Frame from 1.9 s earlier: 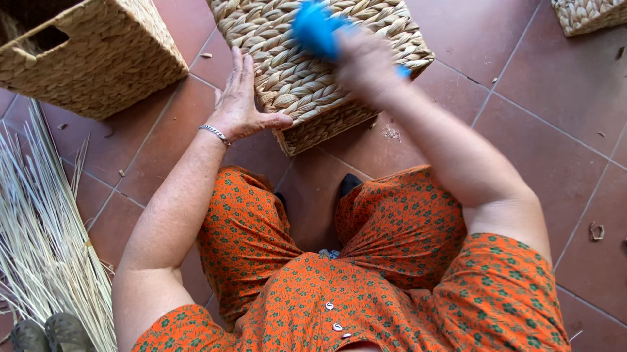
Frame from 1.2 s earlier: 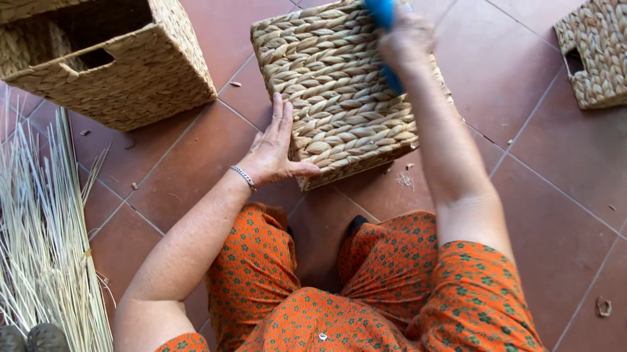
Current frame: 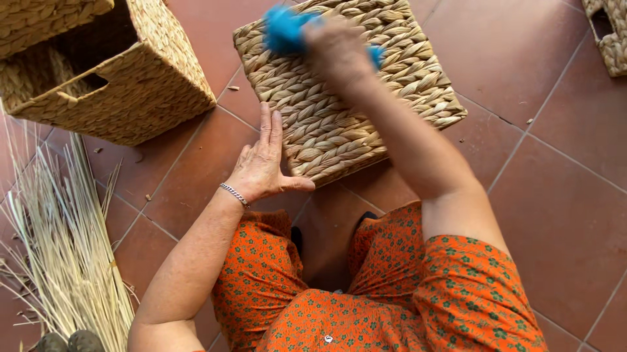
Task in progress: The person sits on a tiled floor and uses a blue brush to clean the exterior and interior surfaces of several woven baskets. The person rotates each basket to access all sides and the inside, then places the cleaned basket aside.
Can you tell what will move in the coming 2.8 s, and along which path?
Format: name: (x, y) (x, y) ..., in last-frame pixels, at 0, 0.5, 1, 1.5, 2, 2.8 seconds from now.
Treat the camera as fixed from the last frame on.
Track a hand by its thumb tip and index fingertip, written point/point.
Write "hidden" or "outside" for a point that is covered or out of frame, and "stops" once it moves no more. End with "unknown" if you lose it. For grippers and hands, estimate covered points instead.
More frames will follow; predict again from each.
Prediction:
woven rectangular basket: (348, 93) (345, 98) (323, 128) (323, 126) (332, 123) (338, 114)
blue cloth-like brush: (304, 35) (283, 107) (345, 108) (412, 110) (456, 128) (451, 108)
left hand: (309, 189)/(273, 108) (301, 197)/(273, 107) (295, 207)/(260, 119) stops
right hand: (326, 40)/(323, 40) (309, 120)/(304, 109) unknown

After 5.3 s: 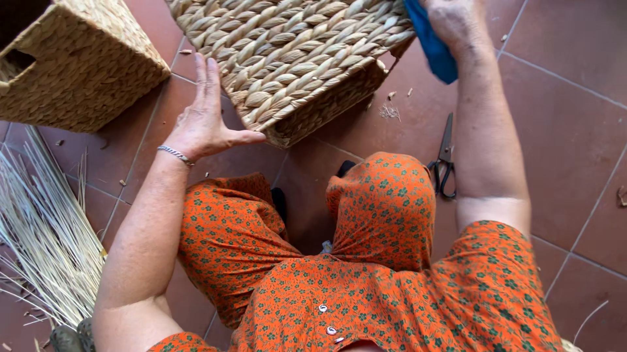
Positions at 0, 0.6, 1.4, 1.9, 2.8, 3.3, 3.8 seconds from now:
woven rectangular basket: (292, 54) (250, 78) (211, 81) (258, 47) (288, 18) (300, 3) (280, 14)
blue cloth-like brush: (431, 39) (379, 75) (347, 107) (385, 10) outside outside outside
left hand: (260, 140)/(204, 52) (202, 167)/(152, 101) (105, 129)/(107, 105) (183, 106)/(159, 52) (269, 133)/(202, 61) (274, 132)/(218, 59) (273, 132)/(207, 64)
right hand: outside (368, 65)/(365, 59) (333, 63)/(323, 72) (367, 4)/outside outside (225, 23)/(212, 6) outside

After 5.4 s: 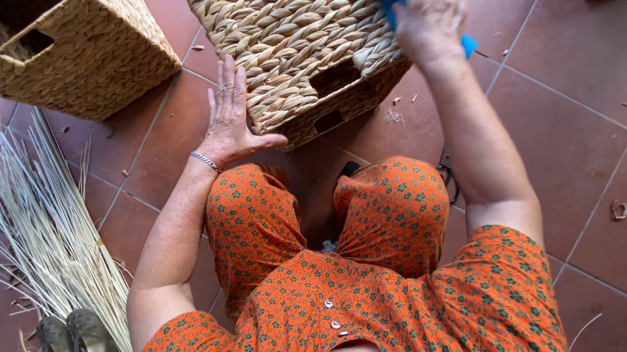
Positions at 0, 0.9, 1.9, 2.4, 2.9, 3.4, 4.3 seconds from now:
blue cloth-like brush: hidden (434, 79) (436, 91) (432, 91) (431, 93) (426, 90) (371, 62)
left hand: (281, 143)/(238, 68) (294, 127)/(257, 83) (386, 87)/(378, 75) (385, 82)/(379, 73) (381, 86)/(375, 75) (376, 99)/(384, 80) (279, 142)/(255, 67)

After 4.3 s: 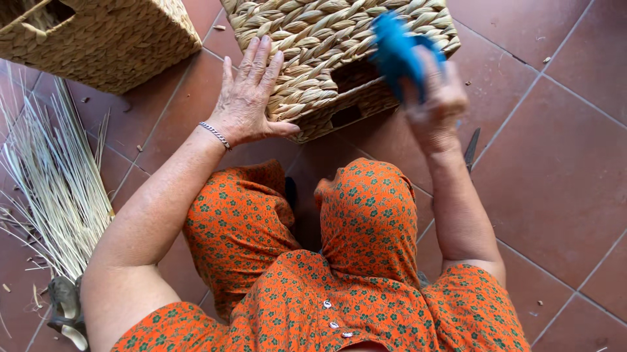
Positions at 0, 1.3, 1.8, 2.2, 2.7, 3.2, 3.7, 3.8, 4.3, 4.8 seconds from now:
woven rectangular basket: (338, 54) (339, 49) (342, 33) (331, 32) (336, 28) (338, 19) (334, 23) (331, 25) (324, 17) (298, 27)
blue cloth-like brush: (402, 57) (416, 38) (330, 89) (449, 26) (398, 43) (323, 94) (479, 31) (452, 44) (442, 53) (410, 39)
left hand: (294, 132)/(277, 51) (297, 116)/(288, 61) (298, 105)/(291, 59) (302, 115)/(296, 58) (304, 120)/(294, 59) (304, 122)/(291, 54) (312, 124)/(301, 63) (315, 123)/(300, 66) (332, 79)/(357, 30) outside
right hand: (401, 76)/(412, 48) (416, 35)/(430, 12) (346, 103)/(345, 77) (450, 21)/outside (403, 58)/(409, 27) (347, 108)/(337, 81) (498, 2)/outside (466, 17)/(466, 7) (449, 25)/(456, 13) (399, 65)/(408, 41)

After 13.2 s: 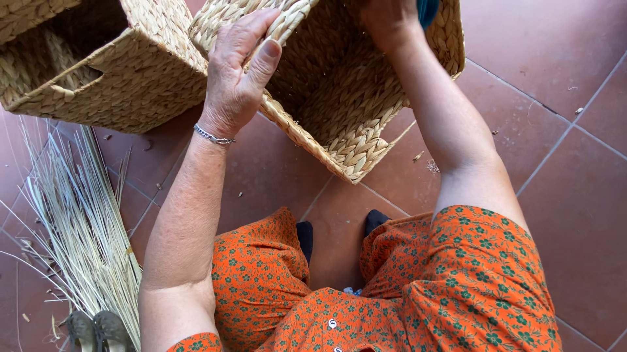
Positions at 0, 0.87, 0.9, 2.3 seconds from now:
blue cloth-like brush: (427, 12) (303, 101) (309, 97) hidden
left hand: (278, 48)/(274, 12) (294, 77)/(287, 32) (297, 79)/(288, 33) (332, 112)/(318, 56)
right hand: (373, 27)/(373, 16) (272, 46)/(260, 43) (281, 36)/(268, 33) (274, 65)/(256, 48)

